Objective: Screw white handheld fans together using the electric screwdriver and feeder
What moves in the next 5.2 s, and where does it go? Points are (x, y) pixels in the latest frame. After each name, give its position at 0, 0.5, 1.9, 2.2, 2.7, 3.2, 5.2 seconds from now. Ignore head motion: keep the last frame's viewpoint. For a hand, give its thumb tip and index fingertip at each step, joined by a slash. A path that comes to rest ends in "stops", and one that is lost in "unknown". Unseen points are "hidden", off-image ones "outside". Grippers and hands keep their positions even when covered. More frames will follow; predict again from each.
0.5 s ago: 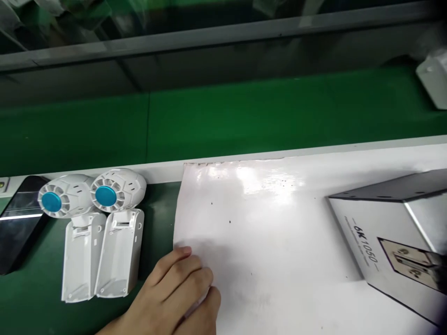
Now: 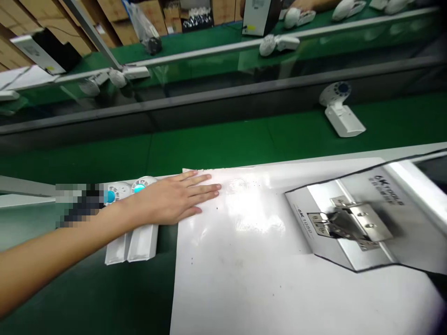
silver screw feeder box: (370, 219) (370, 219) (370, 219) (381, 207) (373, 206) (377, 193) outside
left hand: (206, 215)/(224, 197) (247, 230)/(267, 209) (279, 231)/(295, 188) (333, 271)/(308, 178) (340, 266)/(294, 174) (365, 256)/(332, 148) outside/(413, 113)

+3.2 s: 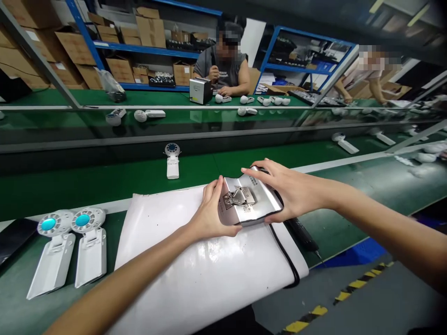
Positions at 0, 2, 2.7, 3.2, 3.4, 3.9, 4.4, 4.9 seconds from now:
silver screw feeder box: (248, 197) (256, 182) (233, 208) (237, 209) (237, 210) (237, 205) (250, 201) (250, 201)
black electric screwdriver: (302, 234) (302, 234) (302, 234) (302, 234) (302, 234) (302, 234) (294, 219) (291, 220)
left hand: (240, 232)/(221, 175) (252, 224)/(226, 161) (221, 248)/(203, 197) (212, 244)/(200, 204) (211, 244)/(201, 203) (210, 243)/(201, 203) (207, 243)/(203, 204) (205, 244)/(203, 205)
right hand: (268, 223)/(243, 171) (275, 214)/(259, 146) (246, 239)/(217, 185) (254, 230)/(224, 185) (256, 232)/(224, 187) (262, 227)/(234, 172) (282, 210)/(287, 201) (282, 211)/(284, 204)

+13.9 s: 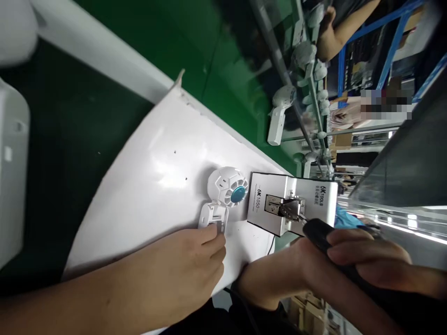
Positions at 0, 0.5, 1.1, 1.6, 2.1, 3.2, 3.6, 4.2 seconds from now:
silver screw feeder box: (292, 205) (292, 205) (292, 205) (294, 205) (355, 225) (330, 217) (374, 225) (321, 231)
black electric screwdriver: hidden (418, 293) (296, 217) (305, 236) stops
white handheld fan: (220, 203) (205, 176) (198, 169) stops
left hand: (199, 275)/(202, 267) (163, 232)/(164, 222) (261, 233)/(303, 181) (255, 229)/(296, 174) unknown

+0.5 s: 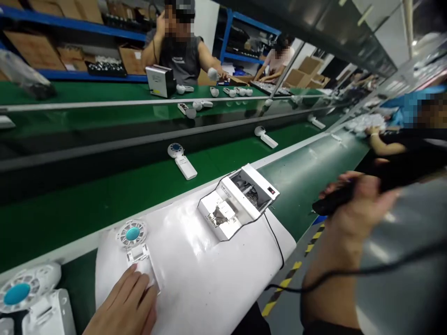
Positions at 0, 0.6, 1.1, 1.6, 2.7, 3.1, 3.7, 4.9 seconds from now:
silver screw feeder box: (237, 202) (237, 202) (240, 200) (229, 205) (228, 206) (248, 189) (242, 214) (253, 209)
black electric screwdriver: (363, 189) (283, 192) (291, 206) stops
white handheld fan: (139, 254) (130, 256) stops
left hand: (151, 300)/(156, 292) (222, 246)/(200, 200) (229, 243)/(202, 195) (245, 257)/(193, 184) (219, 203)/(200, 193) (238, 214)/(223, 184) (230, 258)/(215, 220) (254, 263)/(223, 211)
right hand: (339, 173)/(345, 166) (280, 194)/(283, 186) (279, 184)/(262, 175) (278, 179)/(251, 177) (262, 188)/(255, 187) (278, 154)/(260, 165) (260, 182)/(254, 184) (267, 179)/(267, 184)

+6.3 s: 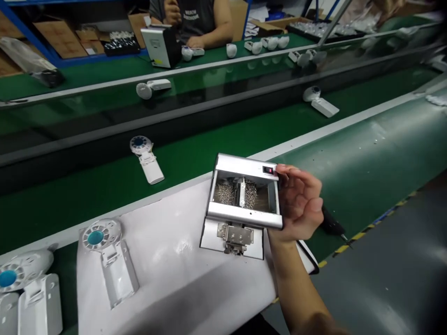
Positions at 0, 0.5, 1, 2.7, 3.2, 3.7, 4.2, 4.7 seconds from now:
silver screw feeder box: (241, 205) (244, 206) (241, 202) (256, 193) stops
black electric screwdriver: (332, 223) (332, 223) (332, 223) hidden hidden (312, 198) (324, 189) (319, 244)
white handheld fan: (112, 259) (112, 259) (112, 259) (112, 259) (112, 259) (112, 259) (176, 251) (173, 250)
right hand: (319, 200)/(295, 176) (318, 196)/(285, 181) (314, 186)/(302, 174) unknown

